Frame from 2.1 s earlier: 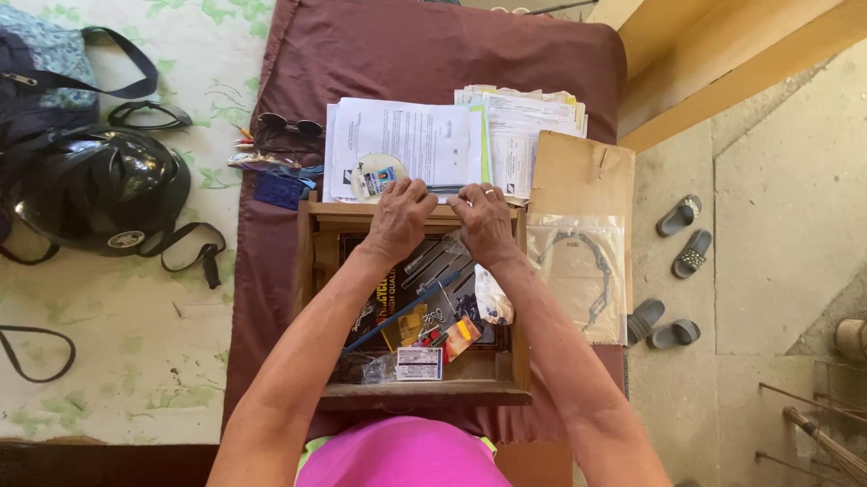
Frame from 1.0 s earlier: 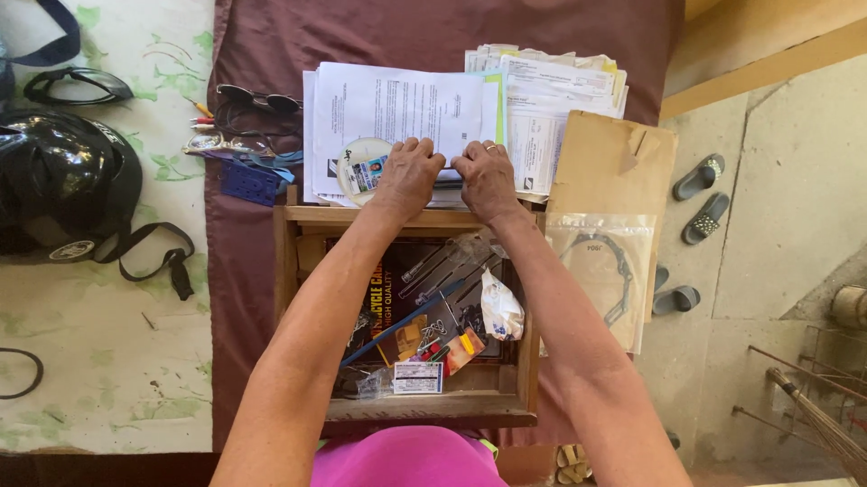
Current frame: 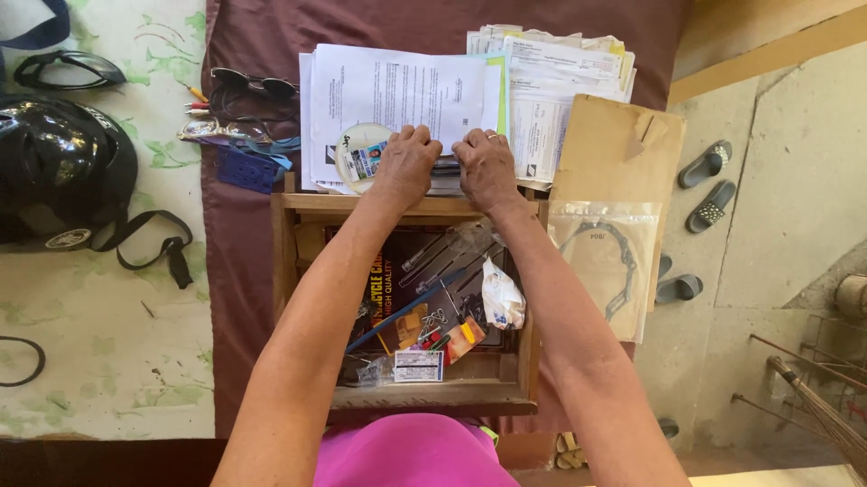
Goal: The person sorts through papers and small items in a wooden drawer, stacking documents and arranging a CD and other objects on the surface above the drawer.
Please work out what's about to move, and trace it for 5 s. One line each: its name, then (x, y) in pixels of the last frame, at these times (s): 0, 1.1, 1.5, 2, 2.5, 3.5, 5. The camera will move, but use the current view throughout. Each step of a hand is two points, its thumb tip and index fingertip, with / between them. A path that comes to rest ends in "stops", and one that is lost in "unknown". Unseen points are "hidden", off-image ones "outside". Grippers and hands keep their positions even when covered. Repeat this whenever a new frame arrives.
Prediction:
yellow-handled screwdriver: (462, 323) (462, 323) (462, 323) (462, 323) (462, 323) hidden (446, 342)
left hand: (423, 164)/(433, 156) (438, 206)/(448, 204) (439, 284)/(451, 271) (447, 333)/(455, 319) (438, 356)/(450, 326) (442, 369)/(453, 344) (452, 378)/(459, 353)
right hand: (458, 152)/(458, 156) (452, 204)/(458, 205) (458, 270)/(459, 271) (464, 320)/(462, 318) (459, 339)/(457, 336) (460, 347)/(452, 336) (452, 333)/(453, 328)

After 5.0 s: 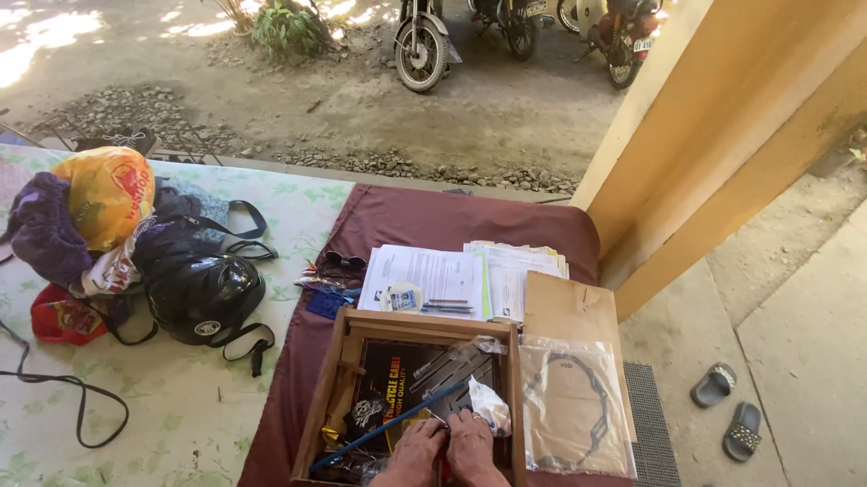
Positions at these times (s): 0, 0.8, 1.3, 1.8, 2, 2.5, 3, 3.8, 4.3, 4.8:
yellow-handled screwdriver: (442, 422) (438, 418) (433, 379) (433, 343) (436, 332) (442, 302) (445, 283) (448, 291) stops
left hand: (445, 452)/(452, 432) (447, 425)/(443, 406) (432, 392)/(437, 382) (427, 362)/(433, 352) (426, 348)/(436, 339) (428, 315)/(440, 314) (431, 297)/(445, 293) (433, 303)/(445, 296) stops
right hand: (449, 432)/(451, 427) (446, 412)/(444, 407) (435, 388)/(437, 383) (451, 343)/(458, 327) (449, 333)/(444, 327) (454, 318)/(453, 317) (463, 290)/(458, 294) (463, 294)/(457, 299) (467, 299)/(458, 302) (467, 303)/(460, 307)

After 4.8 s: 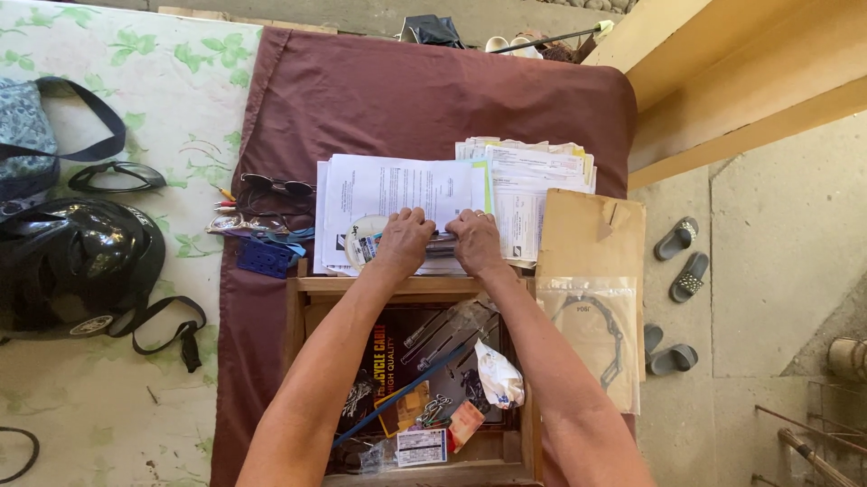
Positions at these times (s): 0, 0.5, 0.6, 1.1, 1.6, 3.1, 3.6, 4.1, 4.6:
left hand: (421, 240)/(429, 231) (422, 246)/(430, 238) (425, 252)/(433, 244) (419, 330)/(436, 312) (422, 393)/(435, 380) (405, 420)/(415, 416) (400, 409)/(402, 403) (354, 424)/(353, 421) (354, 422)/(357, 415)
right hand: (458, 231)/(448, 235) (452, 231)/(452, 238) (446, 238)/(449, 244) (438, 324)/(436, 316) (441, 390)/(438, 382) (432, 403)/(435, 399) (430, 405)/(429, 397) (425, 409)/(422, 395) (426, 410)/(421, 395)

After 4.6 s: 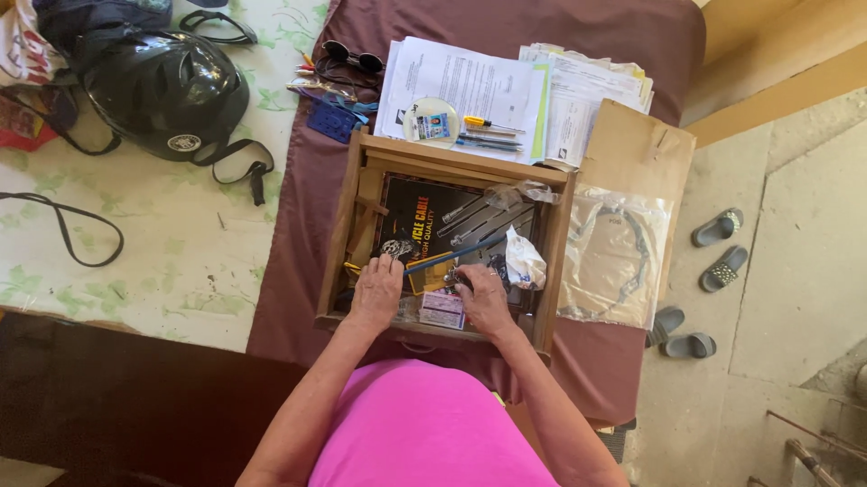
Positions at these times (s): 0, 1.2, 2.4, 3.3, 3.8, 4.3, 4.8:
blue hacksaw blade: (425, 264) (451, 201) stops
small black and silver metal part: (394, 250) (434, 182) stops
thin metal rod: hidden hidden hidden hidden (410, 272) (427, 277) (430, 280)
left hand: (389, 286)/(393, 277) (415, 203)/(428, 192) (374, 294)/(380, 286) (377, 304)/(381, 298) (398, 279)/(397, 279) (407, 289)/(406, 284) (418, 290)/(409, 292)
right hand: (456, 286)/(454, 271) (457, 281)/(458, 268) (404, 308)/(403, 298) (405, 300)/(407, 295) (421, 280)/(416, 265) (444, 281)/(442, 272) (448, 293)/(440, 283)

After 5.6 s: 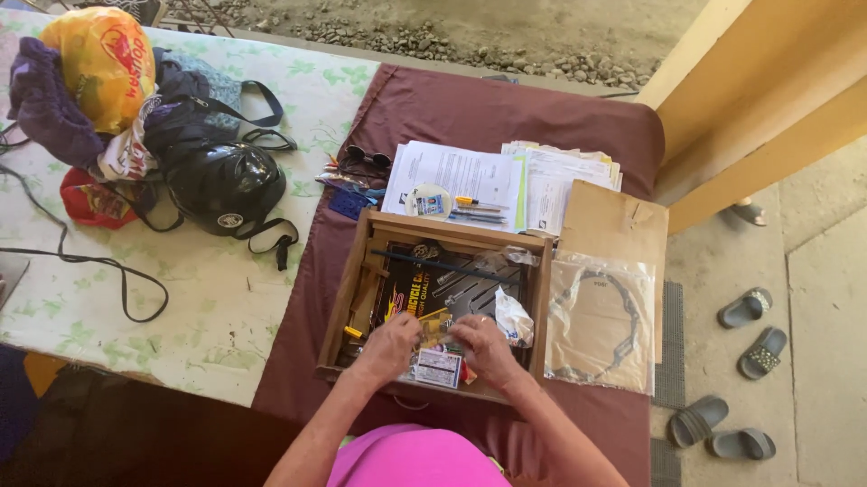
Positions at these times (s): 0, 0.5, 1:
thin metal rod: (435, 329) (450, 273) (469, 218)
left hand: (417, 337)/(414, 338) (422, 279)/(424, 281) (438, 222)/(447, 223)
right hand: (453, 336)/(446, 336) (473, 282)/(465, 281) (487, 226)/(482, 226)

